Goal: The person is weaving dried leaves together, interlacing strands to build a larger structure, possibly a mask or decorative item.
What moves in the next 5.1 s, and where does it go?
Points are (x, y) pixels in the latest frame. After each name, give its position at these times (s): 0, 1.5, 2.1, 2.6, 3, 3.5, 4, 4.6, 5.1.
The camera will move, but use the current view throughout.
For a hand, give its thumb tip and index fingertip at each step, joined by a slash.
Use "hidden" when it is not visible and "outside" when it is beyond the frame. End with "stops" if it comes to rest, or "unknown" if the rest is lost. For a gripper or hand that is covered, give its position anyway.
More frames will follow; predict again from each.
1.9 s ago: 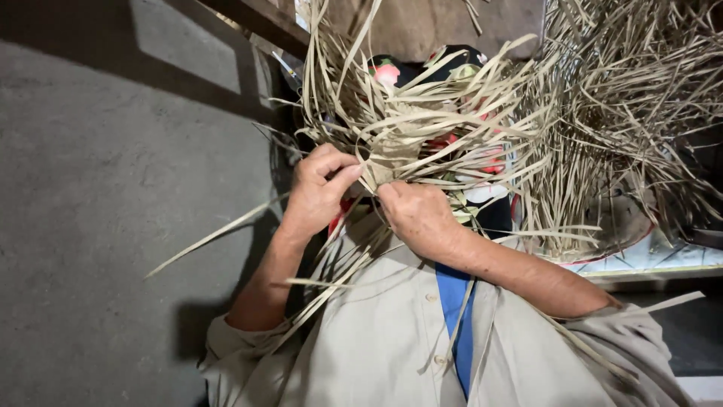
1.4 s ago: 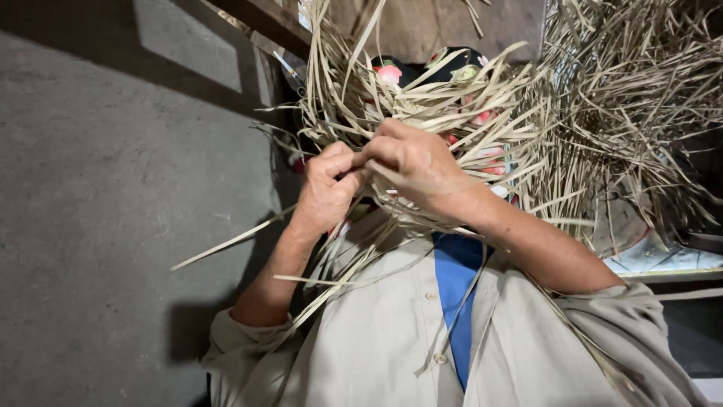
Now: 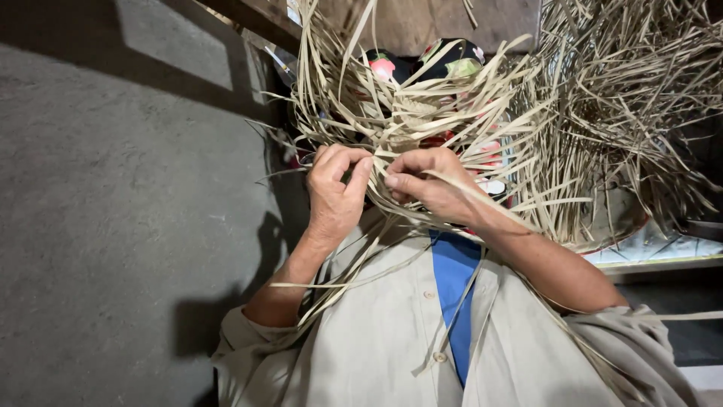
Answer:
left hand: (368, 158)/(372, 158) (289, 84)/(287, 93) (375, 155)/(368, 150) (367, 153)/(368, 154) (363, 149)/(365, 158) (368, 169)/(354, 159) (359, 170)/(356, 168) (351, 164)/(360, 163) (357, 158)/(360, 155)
right hand: (386, 181)/(385, 183) (397, 197)/(399, 197) (379, 166)/(369, 143) (369, 165)/(373, 160) (360, 256)/(344, 239) (372, 176)/(380, 183) (373, 182)/(381, 187) (356, 157)/(352, 150) (366, 182)/(371, 177)

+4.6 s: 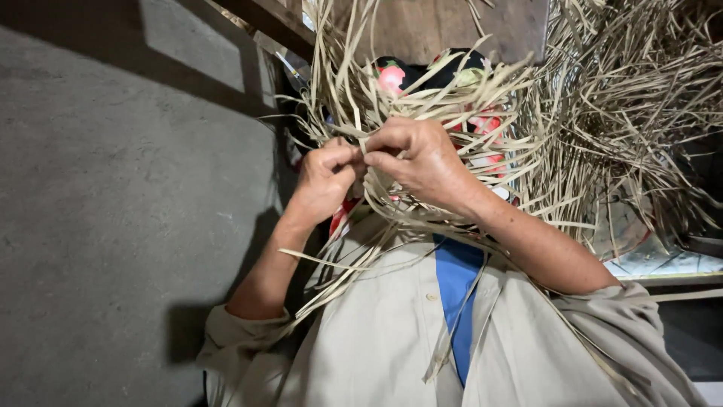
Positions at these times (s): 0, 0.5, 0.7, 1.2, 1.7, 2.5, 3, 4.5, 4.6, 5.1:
partly woven dried-leaf piece with loose strands: (390, 156) (393, 156) (397, 155) (397, 156) (397, 161) (401, 158) (398, 161) (409, 156) (402, 155) (399, 149)
left hand: (360, 166)/(368, 165) (366, 160)/(369, 157) (373, 160)/(376, 158) (374, 160)/(376, 157) (373, 160)/(368, 165) (378, 158)/(365, 176) (350, 140)/(357, 147) (375, 152)/(372, 165) (364, 150)/(366, 158) (376, 158)/(358, 136)
right hand: (365, 158)/(362, 151) (374, 183)/(380, 178) (375, 187)/(392, 184) (394, 185)/(390, 182) (407, 167)/(398, 121) (412, 211)/(475, 132) (400, 218)/(404, 222) (359, 330)/(325, 329) (379, 323)/(322, 308) (378, 173)/(384, 183)

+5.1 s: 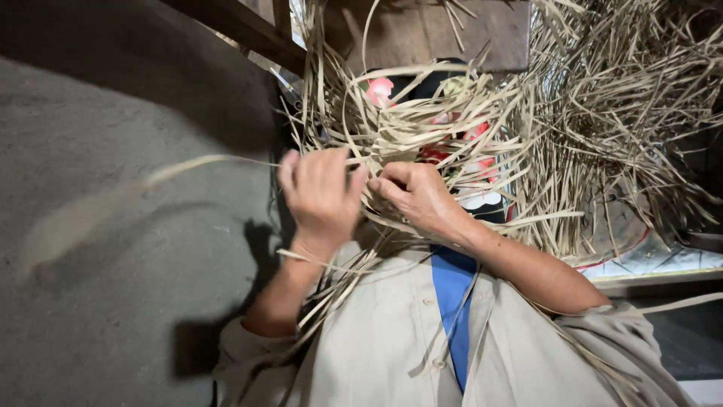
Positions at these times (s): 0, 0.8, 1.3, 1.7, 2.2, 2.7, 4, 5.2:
partly woven dried-leaf piece with loose strands: (390, 158) (380, 165) (381, 165) (386, 169) (389, 166) (391, 167) (390, 162) (399, 138)
left hand: (366, 169)/(348, 148) (344, 178)/(361, 170) (358, 162)/(362, 164) (363, 161)/(367, 162) (363, 161)/(368, 164) (371, 165)/(366, 165) (352, 152)/(348, 158) (365, 154)/(364, 152)
right hand: (371, 183)/(377, 192) (361, 166)/(355, 164) (362, 171)/(359, 172) (401, 159)/(385, 157) (385, 181)/(378, 177) (390, 181)/(387, 167) (358, 234)/(389, 212) (362, 167)/(380, 162)

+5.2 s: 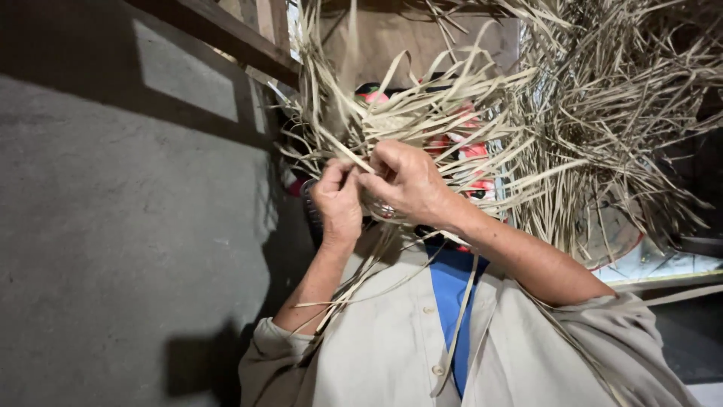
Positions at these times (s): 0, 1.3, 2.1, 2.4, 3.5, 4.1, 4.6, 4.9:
left hand: (361, 165)/(361, 163) (352, 175)/(353, 173) (354, 164)/(358, 162) (353, 161)/(359, 158) (371, 169)/(365, 175) (369, 165)/(367, 162) (306, 139)/(311, 151) (369, 160)/(362, 152)
right hand: (359, 178)/(377, 173) (370, 206)/(380, 198) (351, 155)/(349, 158) (359, 182)/(356, 176) (485, 125)/(369, 190) (390, 203)/(400, 204) (389, 201)/(397, 203) (367, 207)/(380, 185)

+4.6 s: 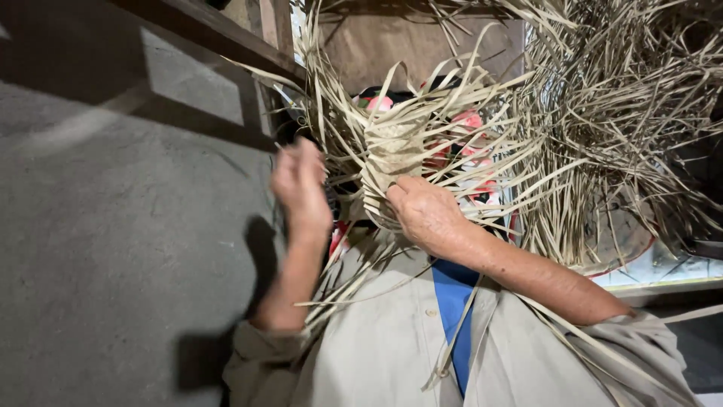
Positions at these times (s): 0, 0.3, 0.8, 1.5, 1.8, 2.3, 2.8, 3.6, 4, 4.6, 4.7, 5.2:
left hand: (310, 143)/(316, 154) (374, 164)/(367, 155) (366, 174)/(352, 167) (360, 156)/(360, 166) (385, 216)/(386, 230) (370, 198)/(368, 189) (362, 157)/(358, 160) (356, 174)/(359, 168) (355, 164)/(355, 157) (359, 167)/(361, 165) stops
right hand: (394, 204)/(402, 206) (371, 211)/(384, 189) (362, 177)/(359, 165) (333, 340)/(307, 327) (384, 172)/(383, 156) (391, 179)/(387, 173) (372, 226)/(363, 212) (351, 166)/(353, 167) (353, 152)/(341, 152) (378, 179)/(375, 173) (378, 181)/(391, 185) (384, 185)/(379, 182)

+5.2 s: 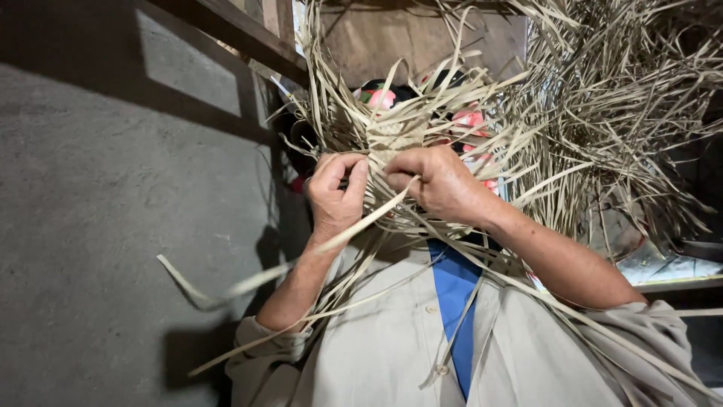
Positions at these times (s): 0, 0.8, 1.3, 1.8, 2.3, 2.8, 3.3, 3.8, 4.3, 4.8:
left hand: (364, 160)/(366, 160) (366, 165)/(364, 173) (239, 94)/(241, 99) (364, 163)/(355, 161) (357, 160)/(356, 155) (365, 190)/(360, 201) (356, 160)/(350, 160) (355, 171)/(355, 168) (352, 162)/(355, 160) (353, 160)/(359, 158)
right hand: (385, 179)/(381, 176) (389, 189)/(384, 169) (384, 198)/(402, 211) (372, 195)/(382, 182) (361, 175)/(367, 165) (379, 170)/(391, 147) (372, 191)/(392, 196) (352, 164)/(359, 162) (346, 150)/(342, 150) (373, 169)/(356, 169)

